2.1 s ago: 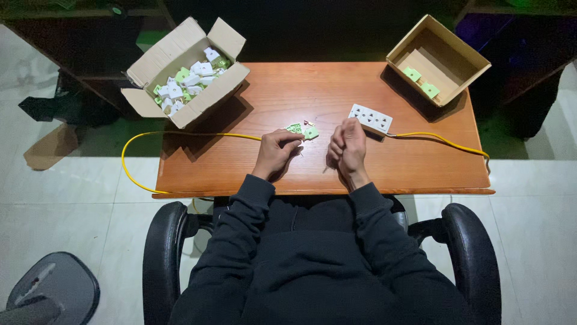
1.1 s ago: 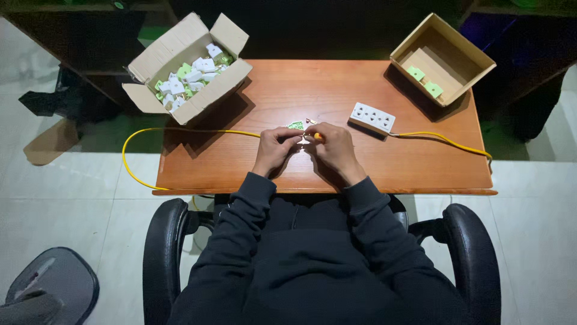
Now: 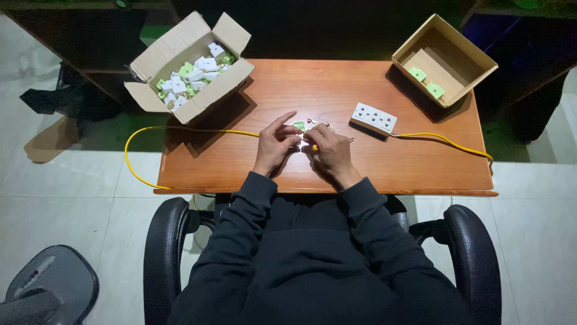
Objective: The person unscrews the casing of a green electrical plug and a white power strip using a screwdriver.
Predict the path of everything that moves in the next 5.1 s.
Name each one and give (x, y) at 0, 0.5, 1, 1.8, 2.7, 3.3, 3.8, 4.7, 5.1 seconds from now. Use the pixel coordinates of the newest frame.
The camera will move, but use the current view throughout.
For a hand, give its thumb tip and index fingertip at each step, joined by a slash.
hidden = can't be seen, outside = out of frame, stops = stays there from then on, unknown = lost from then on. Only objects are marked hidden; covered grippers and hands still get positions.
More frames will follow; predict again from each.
orange and yellow screwdriver: (315, 147) (316, 148) (319, 149) (350, 149) (355, 130) (355, 131) (355, 132) (350, 133) (343, 132)
brass plug pin: (311, 121) (311, 121) (311, 121) (311, 121) hidden hidden hidden (307, 128) (298, 120)
brass plug pin: (301, 136) (305, 139) (305, 140) (331, 127) stops
left hand: (299, 139)/(294, 111) (304, 142)/(305, 118) (303, 140)/(301, 115) (294, 124)/(295, 109) (311, 117)/(312, 113) (313, 126)/(317, 121) (306, 121)/(309, 121) (305, 128)/(310, 127) (297, 122)/(301, 113)
right hand: (303, 145)/(306, 138) (304, 142)/(310, 141) (304, 139)/(307, 140) (334, 143)/(334, 126) (345, 126)/(344, 122) (346, 127)/(346, 123) (346, 126)/(345, 122) (342, 131)/(342, 125) (339, 134)/(342, 122)

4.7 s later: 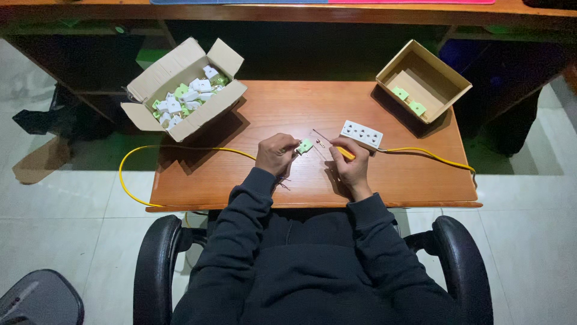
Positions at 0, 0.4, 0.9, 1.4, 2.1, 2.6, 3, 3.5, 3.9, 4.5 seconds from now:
orange and yellow screwdriver: (338, 148) (331, 147) (321, 151) (321, 151) (316, 151) (315, 153) (314, 155) (313, 155) (316, 155) (318, 148)
left hand: (296, 144)/(300, 143) (288, 138)/(291, 129) (292, 137)/(289, 131) (287, 138)/(287, 137) (289, 133)/(291, 131) (294, 138)/(294, 135) (294, 139)/(294, 136) (293, 138)/(293, 136) (296, 143)/(296, 140) (291, 141)/(292, 137)
right hand: (330, 146)/(330, 140) (327, 149)/(330, 137) (318, 153)/(319, 146) (318, 153)/(319, 147) (316, 156)/(315, 148) (315, 156)/(313, 152) (314, 159)/(312, 155) (313, 161)/(309, 158) (314, 158)/(312, 154) (318, 151)/(317, 146)

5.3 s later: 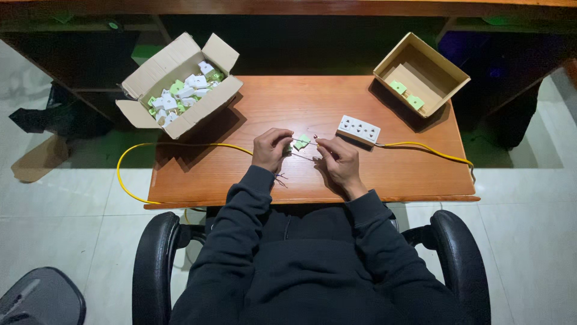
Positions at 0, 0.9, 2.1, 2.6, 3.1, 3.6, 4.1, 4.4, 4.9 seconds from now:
right hand: (317, 145)/(315, 139) (319, 146)/(316, 140) (323, 144)/(319, 140) (326, 142)/(323, 139) (325, 143)/(321, 140) (328, 142)/(328, 139) (322, 143)/(329, 142) (323, 141)/(329, 145) (322, 143)/(334, 139)

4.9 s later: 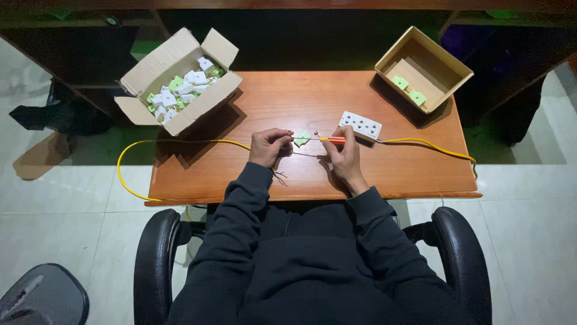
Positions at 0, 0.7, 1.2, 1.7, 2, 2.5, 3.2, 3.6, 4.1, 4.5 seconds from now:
orange and yellow screwdriver: (325, 139) (323, 140) (323, 142) (325, 140) (324, 140) (325, 141) (337, 135) (342, 133) (344, 133) (339, 136)
brass plug pin: (317, 134) (317, 134) (317, 134) (317, 134) (317, 134) (317, 134) (317, 134) (315, 128) (313, 120) (307, 124)
left hand: (295, 140)/(295, 133) (295, 139)/(295, 133) (295, 140)/(294, 133) (296, 140)/(295, 134) (296, 139)/(296, 133) (296, 140)/(295, 133) (288, 126)/(287, 124) (315, 135)/(316, 134) (318, 124)/(317, 116) (310, 128)/(310, 119)
right hand: (323, 140)/(335, 136) (323, 138)/(331, 143) (323, 139)/(332, 142) (321, 141)/(333, 132) (323, 140)/(332, 135) (321, 142)/(332, 138) (338, 131)/(342, 137) (348, 129)/(349, 136) (349, 130)/(350, 136) (338, 135)/(343, 136)

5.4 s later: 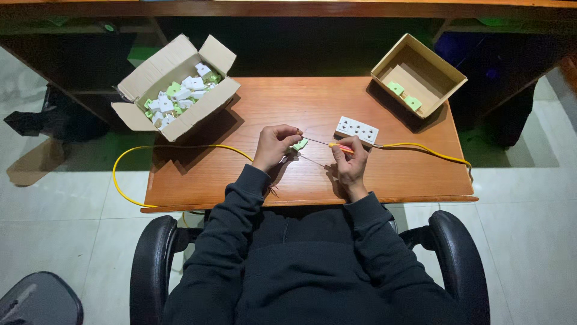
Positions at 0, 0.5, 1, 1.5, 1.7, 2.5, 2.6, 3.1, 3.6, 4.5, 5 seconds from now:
orange and yellow screwdriver: (333, 145) (329, 145) (331, 145) (328, 143) (330, 143) (328, 145) (326, 145) (328, 146) (323, 139) (296, 134) (296, 134)
brass plug pin: (299, 134) (303, 134) (298, 134) (295, 133) (296, 133) (296, 133) (295, 133) (295, 134) (287, 136) stops
left hand: (302, 138)/(301, 130) (307, 140)/(307, 132) (301, 138)/(301, 131) (299, 139)/(299, 131) (302, 140)/(301, 132) (300, 139)/(299, 130) (298, 140)/(298, 131) (298, 141)/(298, 131) (281, 138)/(284, 132) (286, 150)/(286, 130) (283, 158)/(283, 144)
right hand: (333, 144)/(337, 142) (328, 144)/(333, 142) (333, 142)/(336, 142) (330, 142)/(339, 141) (334, 141)/(340, 139) (333, 141)/(338, 136) (329, 142)/(335, 143) (330, 137)/(333, 147) (323, 146)/(327, 139) (295, 150)/(296, 145) (295, 150)/(292, 150)

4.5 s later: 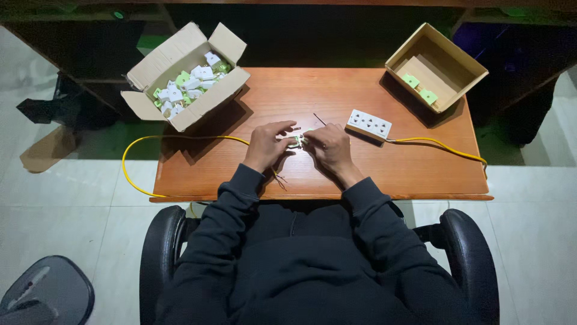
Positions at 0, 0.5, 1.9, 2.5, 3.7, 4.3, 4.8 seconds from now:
green plug cover half: hidden hidden hidden hidden (311, 130) (290, 140) (289, 142)
left hand: (295, 142)/(296, 121) (292, 149)/(292, 136) (292, 151)/(287, 137) (292, 151)/(288, 136) (290, 151)/(292, 130) stops
right hand: (304, 142)/(306, 136) (304, 142)/(301, 142) (304, 134)/(304, 132) (308, 134)/(303, 138) (316, 138)/(314, 125) (301, 145)/(299, 138) (298, 143)/(297, 140)

